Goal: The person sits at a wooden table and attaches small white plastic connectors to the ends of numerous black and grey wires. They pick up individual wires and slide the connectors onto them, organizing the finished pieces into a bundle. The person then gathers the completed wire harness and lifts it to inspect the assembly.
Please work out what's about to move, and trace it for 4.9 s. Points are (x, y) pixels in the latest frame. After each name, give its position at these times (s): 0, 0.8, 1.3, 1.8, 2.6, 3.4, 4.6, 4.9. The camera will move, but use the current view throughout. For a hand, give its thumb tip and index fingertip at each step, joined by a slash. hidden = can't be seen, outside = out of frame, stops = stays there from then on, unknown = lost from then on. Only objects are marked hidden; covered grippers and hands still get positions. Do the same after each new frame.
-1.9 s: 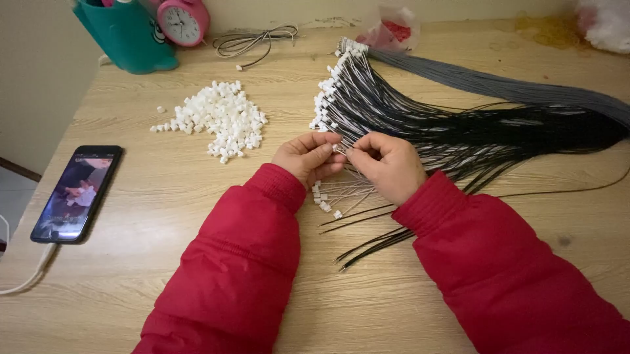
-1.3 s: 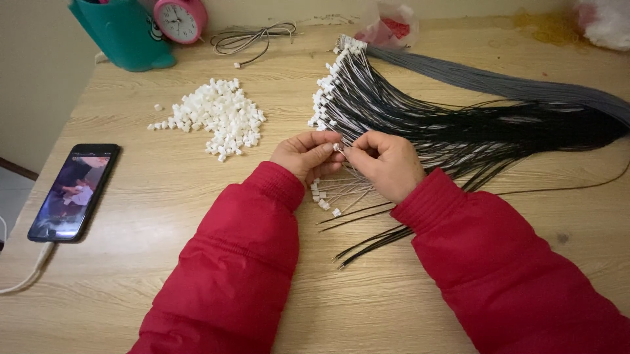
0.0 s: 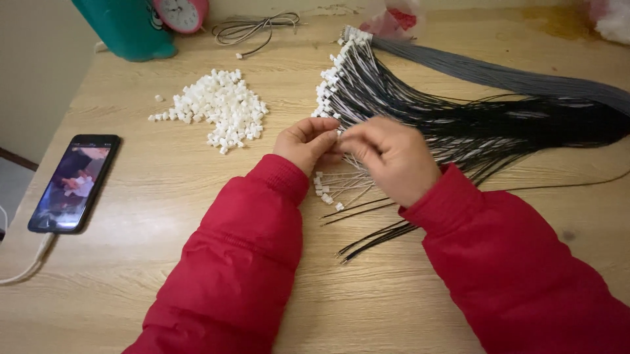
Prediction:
few white wires with connectors: (331, 178) (330, 171) (339, 140) (339, 144) stops
left hand: (336, 134)/(336, 123) (328, 127)/(332, 121) (333, 127)/(333, 130) (333, 133)/(336, 129) stops
right hand: (343, 139)/(338, 138) (344, 176)/(356, 170) (354, 151)/(363, 147) (358, 138)/(354, 137) (355, 145)/(354, 143) (357, 144)/(357, 151) (350, 141)/(351, 150) (354, 139)/(354, 148)

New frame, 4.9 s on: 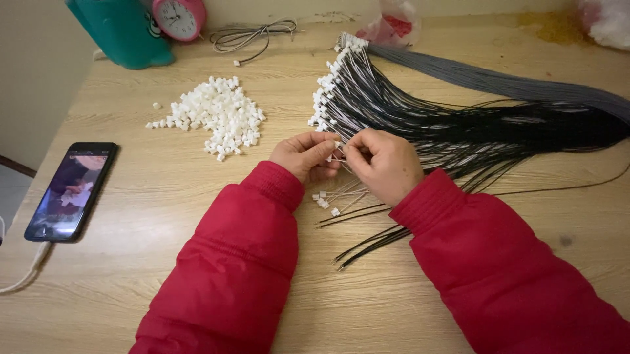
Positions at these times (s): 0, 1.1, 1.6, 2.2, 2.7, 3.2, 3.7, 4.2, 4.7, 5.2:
pair of black wires: (356, 213) (356, 213) (356, 213) (329, 222) (345, 162) (353, 144) (346, 147) stops
right hand: (351, 145)/(351, 154) (345, 157)/(347, 157) (350, 152)/(352, 153) (327, 224)/(339, 217) (348, 167)/(349, 161) (353, 150)/(358, 148) (351, 152)/(349, 156) (350, 149)/(349, 148) stops

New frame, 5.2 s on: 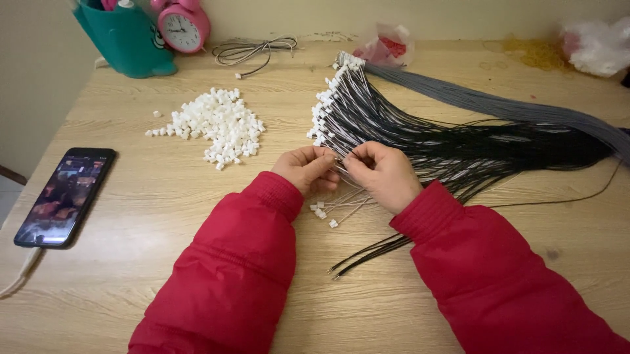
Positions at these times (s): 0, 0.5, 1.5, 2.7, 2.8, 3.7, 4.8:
pair of black wires: (344, 158) (344, 161) (343, 159) (345, 158) (344, 158) (344, 146) (340, 163)
right hand: (348, 163)/(348, 161) (347, 166)/(350, 167) (346, 167)/(349, 169) (344, 163)/(348, 168) (345, 162)/(348, 168) (353, 148)/(347, 142) (344, 168)/(344, 164)

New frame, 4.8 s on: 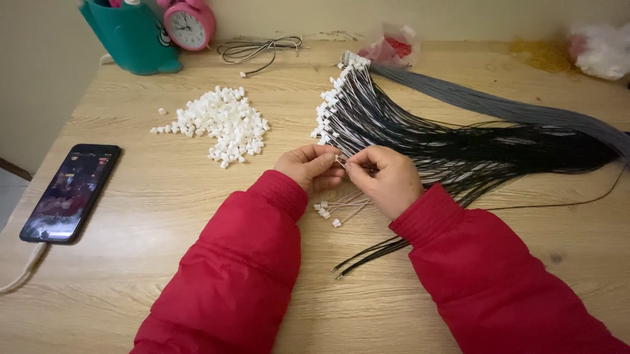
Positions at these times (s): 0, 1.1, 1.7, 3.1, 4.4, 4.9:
small bunch of black wires: (374, 251) (374, 251) (374, 251) (374, 251) (355, 267) (368, 151)
bunch of white wires with connectors: (332, 209) (332, 209) (332, 209) (337, 194) (342, 171) (339, 166)
left hand: (334, 156)/(336, 153) (338, 159)/(340, 154) (336, 153)/(337, 145) (326, 136)/(341, 145) (340, 155)/(341, 152) (338, 152)/(341, 145)
right hand: (349, 168)/(349, 164) (350, 165)/(352, 171) (342, 196)/(335, 187) (353, 201)/(364, 196) (358, 270)/(373, 261) (365, 158)/(363, 163)

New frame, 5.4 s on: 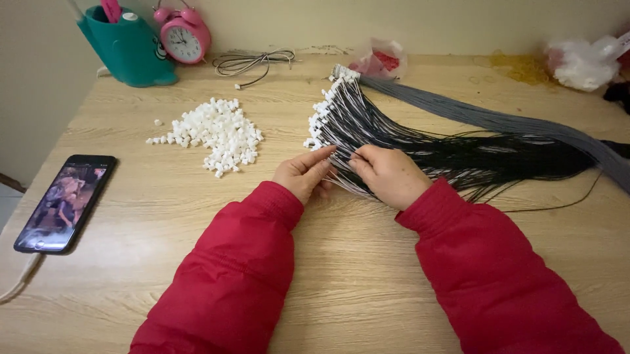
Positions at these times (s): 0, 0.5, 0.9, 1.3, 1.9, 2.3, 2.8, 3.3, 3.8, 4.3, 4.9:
left hand: (329, 164)/(333, 148) (327, 159)/(331, 156) (327, 159)/(330, 159) (327, 160)/(330, 159) (327, 161)/(331, 156) (328, 159)/(328, 162) (326, 161)/(328, 157) (325, 158)/(329, 160) (328, 155)/(328, 166) stops
right hand: (354, 164)/(354, 163) (351, 160)/(348, 163) (346, 164)/(345, 161) (343, 163)/(344, 161) stops

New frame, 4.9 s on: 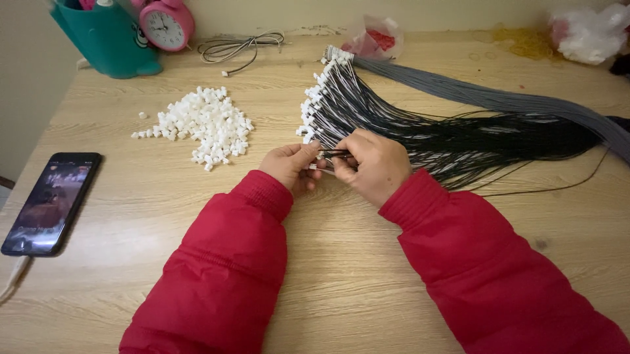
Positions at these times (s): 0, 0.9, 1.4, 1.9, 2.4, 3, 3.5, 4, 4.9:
small bunch of black wires: (337, 152) (335, 154) (331, 156) (341, 150) (341, 148) stops
right hand: (334, 155)/(339, 151) (334, 157)/(337, 154) (331, 158)/(335, 151) (334, 153)/(340, 148) (332, 152)/(339, 153) (334, 151)/(338, 155) (335, 148)/(339, 150) (338, 142)/(338, 143) (335, 148)/(334, 150)

